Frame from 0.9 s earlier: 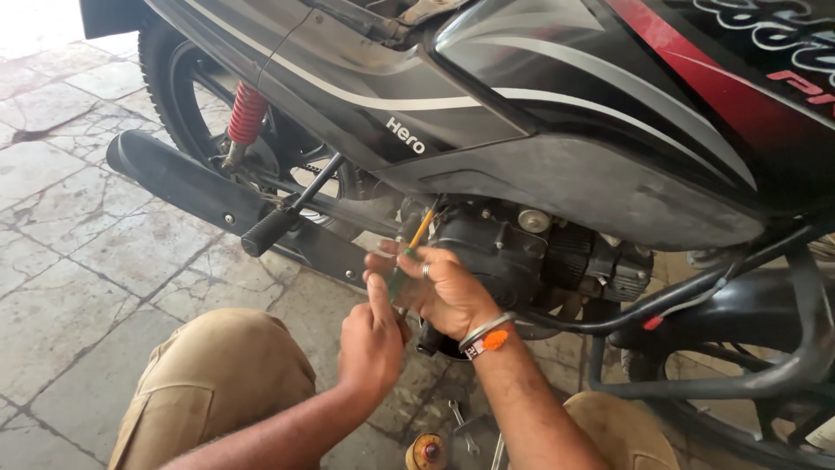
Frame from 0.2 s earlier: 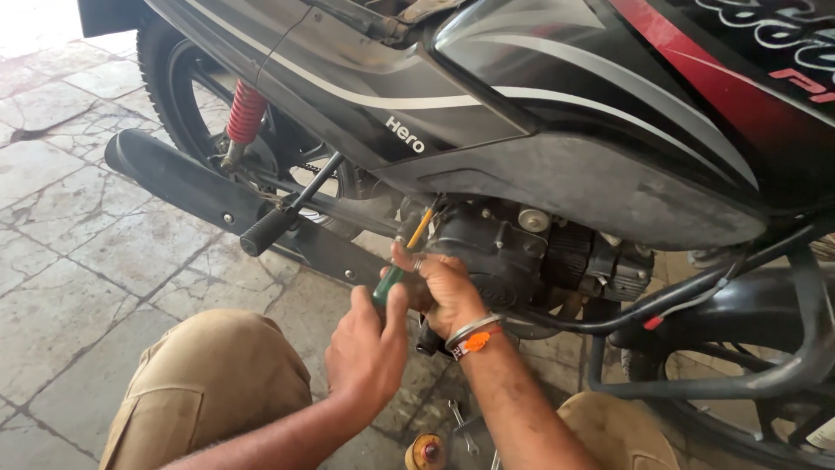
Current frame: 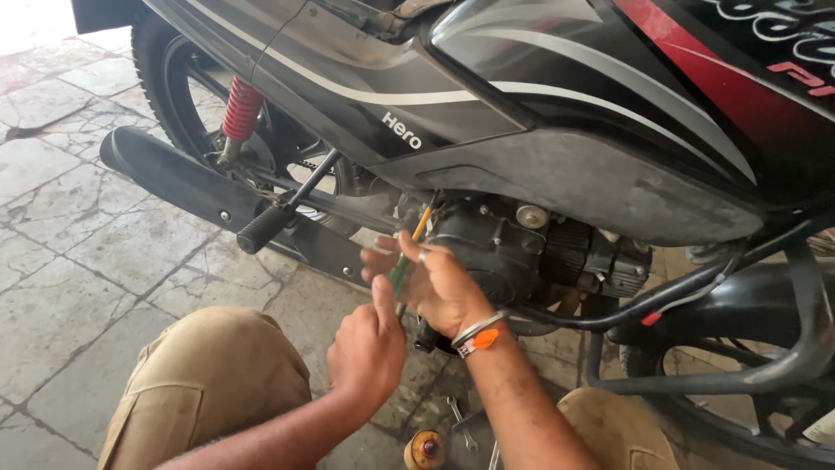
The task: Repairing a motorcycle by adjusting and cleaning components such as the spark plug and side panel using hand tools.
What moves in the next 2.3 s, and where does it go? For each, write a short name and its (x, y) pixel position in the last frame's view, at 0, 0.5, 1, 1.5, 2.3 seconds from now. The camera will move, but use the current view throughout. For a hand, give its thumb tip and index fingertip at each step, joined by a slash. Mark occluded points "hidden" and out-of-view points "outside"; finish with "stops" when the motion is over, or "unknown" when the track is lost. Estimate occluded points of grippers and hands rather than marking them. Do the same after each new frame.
green-handled screwdriver with yellow shaft: (410, 248) (405, 247) (405, 245) (402, 249) (434, 254)
left hand: (387, 282)/(392, 324) (374, 273)/(387, 319) (368, 270)/(388, 329) (360, 267)/(387, 330) (403, 191)/(429, 198)
right hand: (400, 235)/(387, 249) (406, 236)/(385, 247) (400, 242)/(383, 245) (401, 245)/(388, 245) (425, 248)/(439, 265)

